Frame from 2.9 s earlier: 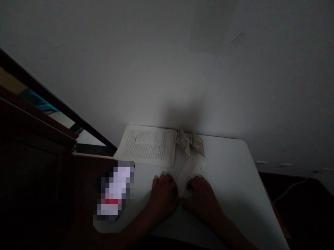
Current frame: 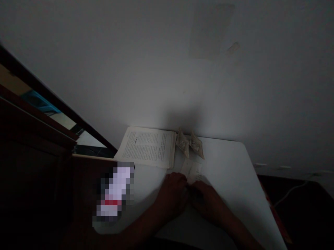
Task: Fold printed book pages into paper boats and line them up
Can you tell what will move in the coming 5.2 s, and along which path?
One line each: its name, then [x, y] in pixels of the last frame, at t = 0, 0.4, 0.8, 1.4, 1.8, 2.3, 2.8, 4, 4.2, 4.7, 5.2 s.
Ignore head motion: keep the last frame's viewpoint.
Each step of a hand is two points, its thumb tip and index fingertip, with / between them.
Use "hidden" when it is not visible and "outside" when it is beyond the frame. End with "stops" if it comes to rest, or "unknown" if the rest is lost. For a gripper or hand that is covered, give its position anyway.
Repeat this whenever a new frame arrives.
folded printed book page: [190, 174] [203, 186] [204, 183] [203, 182] [201, 178] [200, 175] [203, 180] [203, 182] stops
left hand: [188, 193]/[189, 189] [200, 186]/[203, 174] [201, 187]/[203, 176] [198, 189]/[202, 176] [198, 189]/[202, 173] [199, 186]/[202, 173] [199, 188]/[202, 175] stops
right hand: [195, 198]/[190, 195] [208, 176]/[204, 176] [206, 166]/[202, 161] [203, 169]/[199, 167] [201, 171]/[196, 168] [202, 172]/[195, 167] [205, 169]/[200, 167] [202, 166]/[201, 167] [200, 163]/[200, 164] [197, 158]/[199, 161] [203, 168]/[203, 170]

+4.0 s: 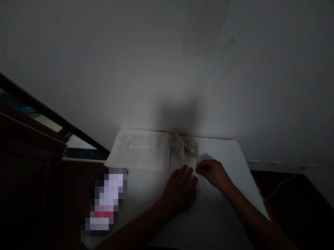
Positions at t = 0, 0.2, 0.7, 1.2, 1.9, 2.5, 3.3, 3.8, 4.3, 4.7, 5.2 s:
left hand: [195, 193]/[198, 180] [195, 192]/[197, 180] [195, 193]/[197, 180] [195, 194]/[198, 180] [195, 193]/[197, 180] [195, 193]/[198, 181] [189, 198]/[190, 183] [192, 209]/[188, 190] [187, 202]/[187, 196] [188, 197]/[186, 196] [189, 194]/[186, 194]
right hand: [198, 169]/[197, 170] [196, 166]/[196, 167] [193, 161]/[195, 164] [199, 171]/[200, 173] [193, 162]/[195, 164] [200, 172]/[200, 174] [209, 198]/[210, 191] [211, 212]/[202, 198] [212, 205]/[210, 206] [209, 202]/[208, 203] [204, 197]/[203, 199]

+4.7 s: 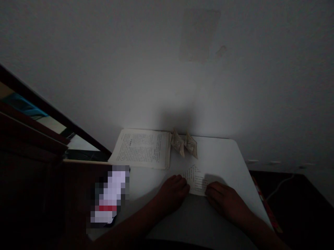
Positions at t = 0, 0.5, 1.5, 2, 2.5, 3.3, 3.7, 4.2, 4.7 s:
folded printed book page: [196, 183] [195, 179] [192, 177] [191, 178] [190, 177] stops
left hand: [187, 192]/[185, 192] [189, 189]/[186, 190] [188, 186]/[187, 184] [186, 186]/[187, 183] [186, 185]/[187, 181] [185, 180]/[186, 179] [186, 185]/[187, 179] [186, 184]/[188, 179] [188, 182]/[186, 178]
right hand: [208, 196]/[207, 197] [203, 192]/[202, 194] [195, 187]/[196, 187] [195, 187]/[197, 187] [194, 185]/[193, 179] [191, 185]/[188, 181] stops

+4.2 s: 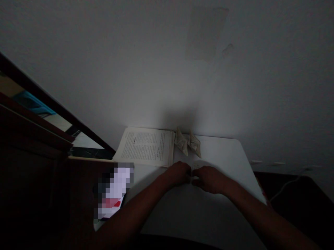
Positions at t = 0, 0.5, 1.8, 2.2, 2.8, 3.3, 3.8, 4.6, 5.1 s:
left hand: [189, 182]/[191, 178] [191, 180]/[189, 177] [172, 176]/[173, 170] [192, 184]/[187, 184] [193, 184]/[187, 181] stops
right hand: [194, 182]/[192, 178] [193, 183]/[192, 179] [193, 184]/[195, 179] [192, 182]/[196, 180] [202, 186]/[202, 182] [201, 188]/[202, 179] [204, 184]/[205, 180] [205, 186]/[207, 182] [206, 186]/[211, 186]

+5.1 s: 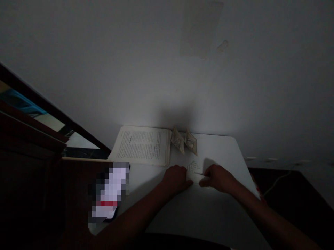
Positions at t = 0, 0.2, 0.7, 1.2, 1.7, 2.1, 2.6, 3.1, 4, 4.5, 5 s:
folded printed book page: [193, 174] [193, 175] [194, 175] [194, 175] [194, 174] [192, 172] [191, 177] [185, 175] [185, 178] stops
left hand: [191, 183]/[184, 178] [191, 183]/[184, 178] [191, 183]/[184, 180] [191, 183]/[184, 180] [189, 183]/[185, 182] [187, 182]/[184, 183] [179, 183]/[177, 184] [169, 179]/[171, 176] [173, 181]/[175, 180] [171, 182]/[175, 177] [171, 182]/[174, 182]
right hand: [202, 184]/[207, 183] [206, 185]/[210, 183] [213, 188]/[220, 190] [221, 191]/[227, 196] [208, 176]/[208, 166] [194, 180]/[194, 160] [199, 172]/[200, 171] [204, 183]/[202, 184] [197, 198]/[195, 190] [201, 184]/[198, 184] [200, 190]/[196, 190]

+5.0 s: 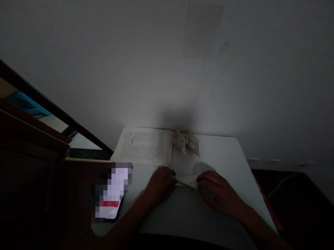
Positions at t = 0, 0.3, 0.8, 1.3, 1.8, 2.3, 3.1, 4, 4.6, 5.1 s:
folded printed book page: [187, 181] [186, 181] [183, 180] stops
left hand: [173, 183]/[176, 183] [174, 185]/[177, 184] [175, 185]/[178, 184] [175, 184]/[177, 183] [178, 181]/[178, 181] [178, 179]/[177, 177] [177, 182]/[176, 182] [182, 187]/[178, 184] [170, 176]/[170, 176] [178, 181]/[176, 178]
right hand: [202, 191]/[199, 191] [195, 198]/[193, 192] [186, 187]/[181, 180] [184, 185]/[179, 179] [185, 185]/[179, 177] [187, 187]/[181, 178] [186, 182]/[182, 177] stops

